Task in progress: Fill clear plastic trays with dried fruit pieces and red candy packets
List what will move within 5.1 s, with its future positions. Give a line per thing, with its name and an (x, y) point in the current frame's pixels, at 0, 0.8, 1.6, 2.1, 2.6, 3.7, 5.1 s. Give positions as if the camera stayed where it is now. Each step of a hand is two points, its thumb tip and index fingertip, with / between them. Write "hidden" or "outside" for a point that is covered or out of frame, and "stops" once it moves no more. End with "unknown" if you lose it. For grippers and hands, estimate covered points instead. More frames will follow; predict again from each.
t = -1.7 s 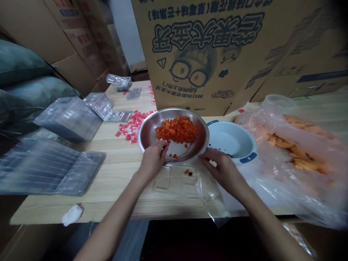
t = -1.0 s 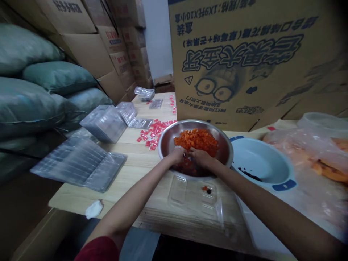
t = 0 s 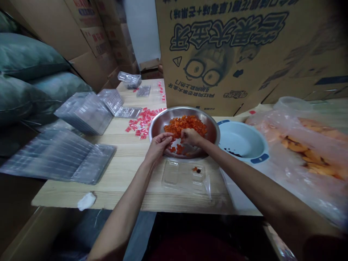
pinch of diced orange dried fruit: (182, 137) (211, 169) (228, 183) (198, 188) hidden hidden (191, 192)
left hand: (174, 139)/(173, 137) (203, 181)/(207, 186) (225, 204)/(226, 203) (192, 191)/(195, 188) unknown
right hand: (183, 140)/(181, 140) (213, 172)/(213, 171) (230, 184)/(231, 183) (204, 193)/(202, 192) (196, 197)/(190, 185) (186, 190)/(179, 178) (193, 207)/(191, 209)

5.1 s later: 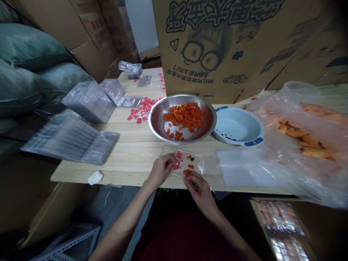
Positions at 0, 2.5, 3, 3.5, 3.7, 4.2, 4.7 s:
orange mango-shaped slice: hidden hidden hidden (185, 158) (162, 151) (160, 149) (163, 159)
orange mango-shaped slice: hidden hidden hidden (193, 160) (200, 154) (204, 161) (176, 166)
left hand: (173, 163)/(175, 164) (170, 162)/(167, 158) (218, 165)/(217, 164) (184, 159)/(189, 156) (164, 154)/(162, 147) (161, 152)/(161, 145) (168, 162)/(170, 156)

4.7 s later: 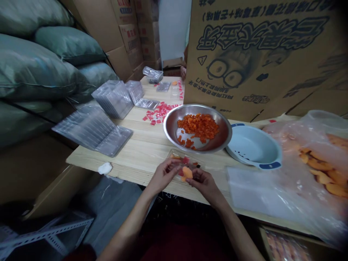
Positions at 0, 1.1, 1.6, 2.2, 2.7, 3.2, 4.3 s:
clear plastic tray lid: hidden hidden (118, 137) (119, 138) (119, 138) (116, 139) (184, 164)
orange mango-shaped slice: (187, 173) (173, 166) (171, 173) (171, 173) (171, 173) (171, 173) (173, 170)
left hand: (180, 166)/(181, 161) (171, 164)/(173, 164) (124, 143)/(120, 146) (124, 143)/(121, 142) (123, 145)/(120, 146) (113, 143)/(116, 143) (168, 161)/(166, 152)
right hand: (186, 179)/(190, 179) (178, 167)/(172, 162) (174, 174)/(171, 166) (183, 182)/(180, 175) (185, 189)/(183, 176) (183, 189)/(180, 176) (202, 161)/(203, 165)

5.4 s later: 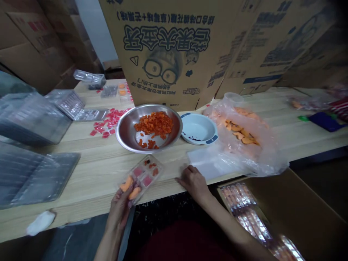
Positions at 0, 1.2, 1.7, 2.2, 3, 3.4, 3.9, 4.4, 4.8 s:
clear plastic compartment tray: (141, 180) (149, 193) (157, 193) (157, 188) (161, 187) (153, 184) (159, 195) (147, 191) (157, 191)
clear plastic tray lid: (141, 179) (148, 193) (154, 193) (153, 189) (158, 187) (151, 184) (156, 196) (143, 192) (153, 193)
clear plastic wrapper sleeve: (173, 173) (173, 178) (173, 176) (177, 173) (186, 164) (174, 177) (174, 177) (172, 173) (176, 172)
pinch of diced orange dried fruit: (156, 172) (167, 181) (172, 187) (171, 187) (176, 179) (166, 173) (176, 186) (163, 178) (170, 180)
red candy packet: (138, 171) (147, 183) (155, 185) (158, 181) (157, 179) (148, 178) (158, 186) (141, 183) (153, 184)
red candy packet: (147, 181) (160, 194) (164, 198) (159, 197) (167, 190) (160, 185) (167, 200) (154, 193) (164, 196)
orange mango-shaped slice: (126, 184) (136, 200) (144, 201) (145, 196) (146, 191) (139, 196) (147, 200) (130, 202) (144, 204)
orange mango-shaped slice: (134, 193) (149, 208) (154, 209) (151, 204) (158, 202) (154, 201) (158, 211) (146, 209) (158, 210)
left hand: (133, 187)/(133, 181) (145, 201)/(139, 195) (151, 205)/(146, 197) (151, 201)/(149, 188) (153, 191)/(153, 187) (146, 196)/(142, 191) (154, 202)/(153, 194) (137, 204)/(134, 195) (151, 205)/(147, 197)
right hand: (183, 178)/(184, 176) (178, 173)/(179, 176) (172, 166)/(174, 168) (171, 161)/(174, 164) (180, 171)/(180, 174) (176, 171)/(177, 175) (172, 168)/(173, 170) (172, 170)/(172, 165) (173, 167)/(172, 164)

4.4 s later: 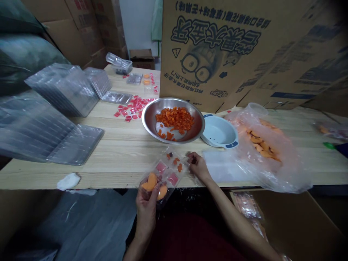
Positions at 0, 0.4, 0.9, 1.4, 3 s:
clear plastic compartment tray: (164, 176) (173, 179) (179, 181) (178, 181) (198, 175)
clear plastic tray lid: (164, 175) (173, 179) (179, 180) (178, 180) (198, 175)
clear plastic wrapper sleeve: (185, 167) (190, 167) (196, 172) (191, 172) (191, 180)
pinch of diced orange dried fruit: (179, 168) (185, 173) (191, 180) hidden hidden
red candy packet: (160, 167) (170, 171) (179, 175) (179, 170) hidden
red candy packet: (173, 179) (181, 184) (184, 188) (188, 185) hidden
orange mango-shaped slice: (150, 182) (161, 187) (171, 186) (168, 179) hidden
orange mango-shaped slice: (162, 192) (172, 196) (174, 195) (177, 193) hidden
left hand: (158, 184)/(153, 177) (170, 188)/(163, 181) (177, 192)/(172, 179) (176, 181)/(173, 176) (171, 189)/(169, 187)
right hand: (189, 163)/(188, 159) (190, 160)/(189, 158) (189, 155)/(190, 158) (189, 164)/(187, 166) (208, 194)/(199, 181)

